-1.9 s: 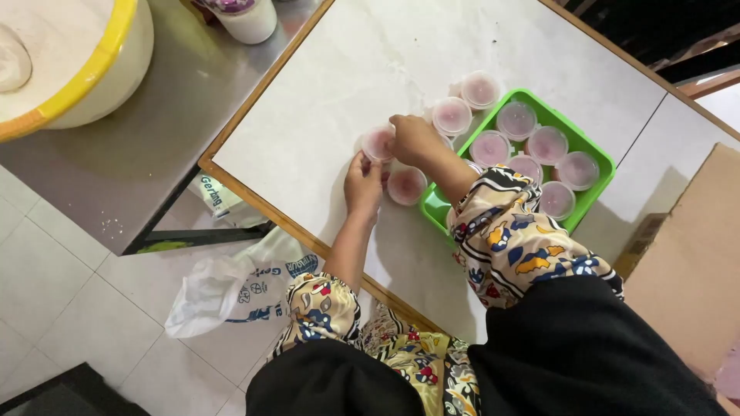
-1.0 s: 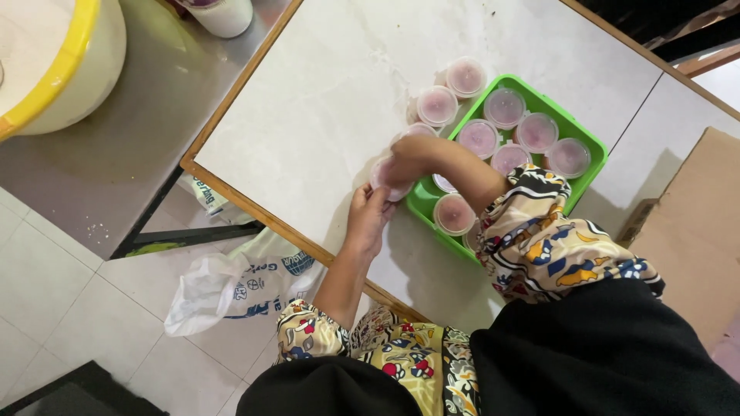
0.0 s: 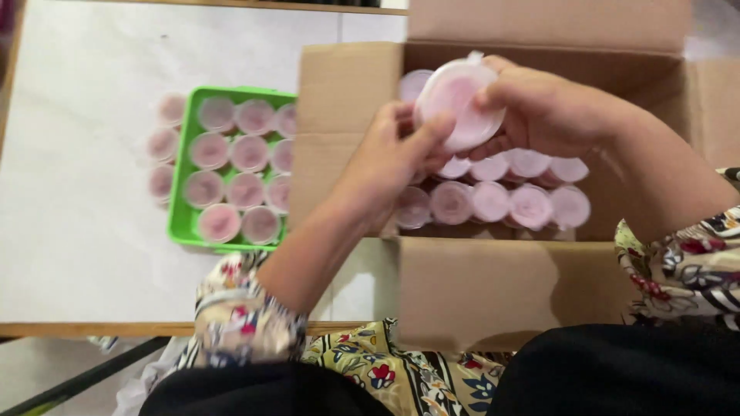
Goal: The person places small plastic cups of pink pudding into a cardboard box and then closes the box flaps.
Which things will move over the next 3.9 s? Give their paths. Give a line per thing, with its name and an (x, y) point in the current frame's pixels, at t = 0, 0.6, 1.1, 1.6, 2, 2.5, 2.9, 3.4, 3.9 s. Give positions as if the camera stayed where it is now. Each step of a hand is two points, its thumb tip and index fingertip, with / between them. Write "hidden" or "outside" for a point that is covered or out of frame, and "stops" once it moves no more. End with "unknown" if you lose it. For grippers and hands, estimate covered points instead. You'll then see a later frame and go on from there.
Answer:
stack of pink pudding cups: (460, 106) (484, 104) (483, 101) stops
stack of pink pudding cups: (162, 183) (162, 183) (162, 183) (162, 183) (162, 183) (159, 180) (106, 140) (135, 132) (63, 123)
left hand: (448, 116)/(430, 108) (507, 102)/(475, 76) (485, 110)/(458, 81) (239, 203)/(242, 197) (132, 215)/(133, 211) (138, 195)/(137, 197) (89, 150)/(90, 146) (132, 142)/(145, 140) (44, 128)/(60, 140)
right hand: (481, 105)/(456, 89) (522, 91)/(513, 100) (508, 95)/(506, 97) (411, 94)/(414, 97) (135, 143)/(141, 156) (156, 174)/(171, 166) (95, 137)/(124, 133) (88, 131)/(139, 129) (14, 118)/(76, 109)

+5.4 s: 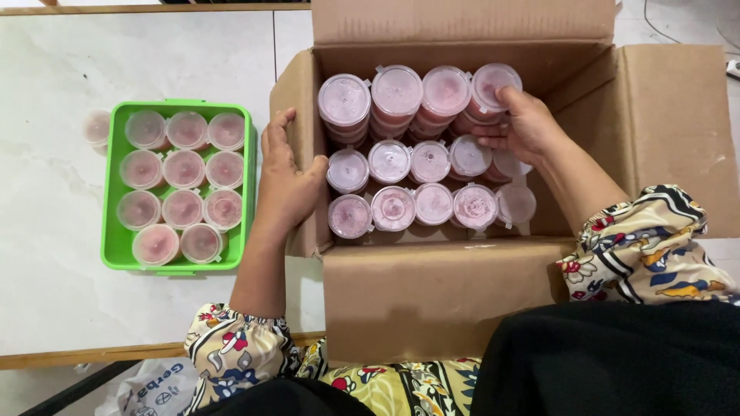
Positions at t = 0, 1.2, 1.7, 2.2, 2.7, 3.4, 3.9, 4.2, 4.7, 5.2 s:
stack of pink pudding cups: (98, 128) (98, 128) (81, 136) (92, 201) (111, 208) (131, 188) (523, 99) (582, 86) (534, 95) (537, 94)
cardboard box flap: (296, 144) (257, 155) stops
left hand: (320, 162)/(295, 110) (57, 249)/(63, 239) (67, 230)/(60, 221) (88, 252)/(83, 229) (93, 237)/(103, 216) (81, 205)/(89, 166) (503, 90)/(501, 106) (497, 140)/(508, 105) (483, 150)/(496, 111) (484, 144)/(495, 98)
right hand: (495, 92)/(493, 98) (53, 127)/(67, 110) (63, 132)/(67, 117) (62, 192)/(78, 183) (87, 210)/(114, 191) (101, 189)/(123, 150) (534, 109)/(501, 95) (604, 89)/(571, 84) (537, 93)/(532, 102) (541, 98)/(534, 95)

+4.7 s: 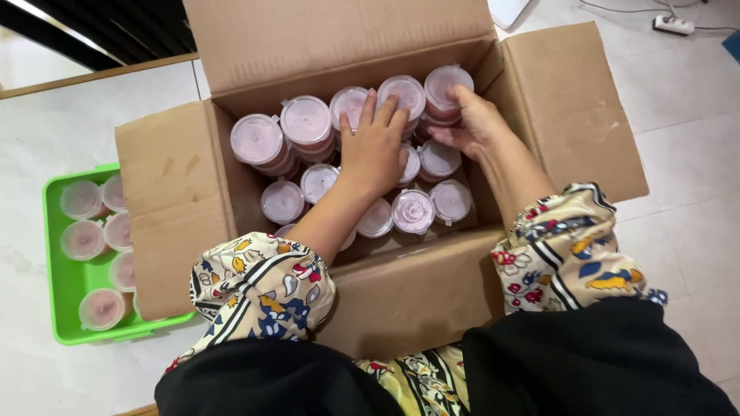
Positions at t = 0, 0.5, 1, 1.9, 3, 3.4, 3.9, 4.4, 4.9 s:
stack of pink pudding cups: (447, 92) (448, 92) (433, 99) stops
stack of pink pudding cups: (102, 309) (102, 309) (102, 309) (96, 307) (105, 311) outside (260, 200) (281, 191) (262, 194)
left hand: (402, 155)/(405, 116) (399, 150)/(399, 105) (96, 317)/(84, 300) (94, 312)/(82, 308) (87, 310)/(109, 305) outside (180, 295)/(169, 251) (247, 271)/(217, 232) (219, 285)/(186, 257)
right hand: (444, 91)/(449, 99) (447, 96)/(445, 93) (350, 166)/(348, 121) (84, 306)/(91, 292) (96, 327)/(115, 293) outside (266, 216)/(254, 204) (282, 198)/(288, 188) (251, 200)/(273, 179)

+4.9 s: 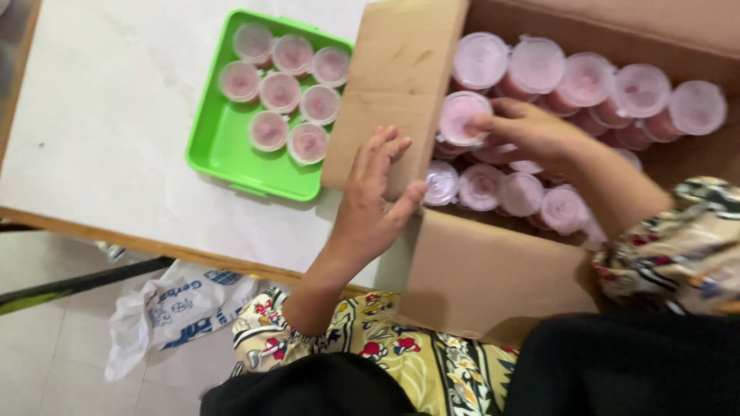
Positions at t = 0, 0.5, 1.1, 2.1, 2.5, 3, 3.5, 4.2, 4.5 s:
stack of pink pudding cups: (309, 143) (309, 143) (298, 159) (239, 129) (181, 78) (552, 128) (512, 128) (514, 115) (514, 115)
left hand: (423, 186)/(409, 143) (254, 142)/(239, 132) (236, 138)/(243, 129) (210, 103)/(233, 123) (162, 65)/(192, 74) (544, 123)/(519, 110) (484, 166)/(474, 139) (348, 139)/(358, 119) (234, 125)/(237, 113)
right hand: (469, 120)/(474, 110) (278, 115)/(302, 124) (292, 158)/(282, 136) (232, 125)/(251, 130) (153, 67)/(211, 63) (556, 132)/(528, 109) (518, 131)/(515, 124) (524, 139)/(540, 130) (311, 76)/(334, 81)

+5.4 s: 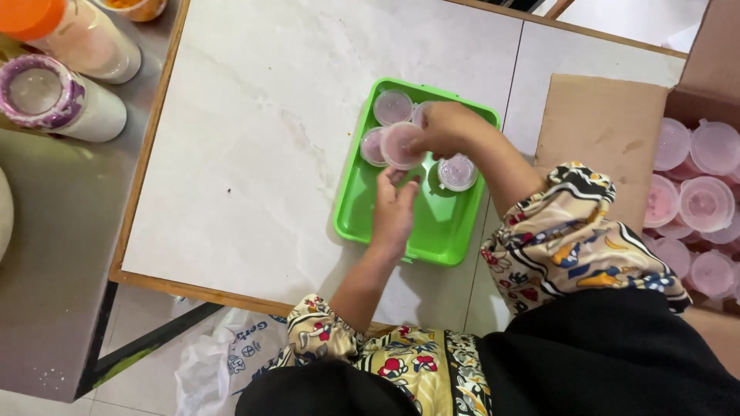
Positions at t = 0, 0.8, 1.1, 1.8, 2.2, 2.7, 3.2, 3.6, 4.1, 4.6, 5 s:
stack of pink pudding cups: (402, 144) (388, 151) (533, 148) outside (731, 210) outside stops
stack of pink pudding cups: (457, 172) (457, 172) (457, 172) (457, 172) (457, 172) (457, 172) (457, 172) (448, 171) (441, 106) (434, 123) (443, 125)
left hand: (415, 184)/(397, 165) (381, 153)/(375, 164) (538, 176)/(499, 171) outside outside/(727, 240) outside (445, 188)/(435, 182) (439, 175)/(432, 177) (428, 119)/(423, 117) (430, 128)/(408, 128) (439, 130)/(426, 120)
right hand: (409, 150)/(424, 142) (389, 158)/(405, 133) (576, 168)/(513, 109) outside outside/(726, 205) outside (563, 184)/(583, 194) (447, 162)/(455, 149) (448, 112)/(453, 91) (433, 133)/(448, 109) (446, 131)/(457, 112)

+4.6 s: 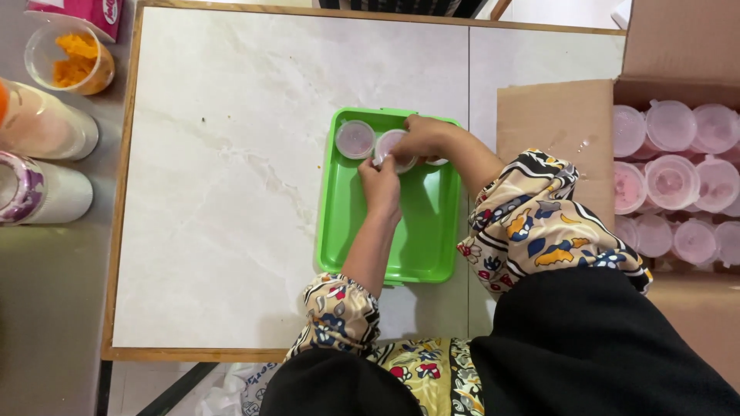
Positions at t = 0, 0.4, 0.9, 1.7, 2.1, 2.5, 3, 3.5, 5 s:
stack of pink pudding cups: (395, 150) (397, 164) outside outside outside outside hidden hidden hidden
stack of pink pudding cups: (437, 157) (437, 157) (437, 157) (437, 157) (437, 157) (437, 157) (437, 157) (434, 144) outside
left hand: (392, 156)/(372, 158) (393, 171)/(381, 159) outside outside outside (725, 215)/outside (365, 178)/(360, 178) (366, 150)/(354, 161) outside
right hand: (395, 163)/(407, 134) (398, 174)/(409, 148) outside outside outside outside (492, 168)/(492, 173) (429, 143)/(423, 142) outside

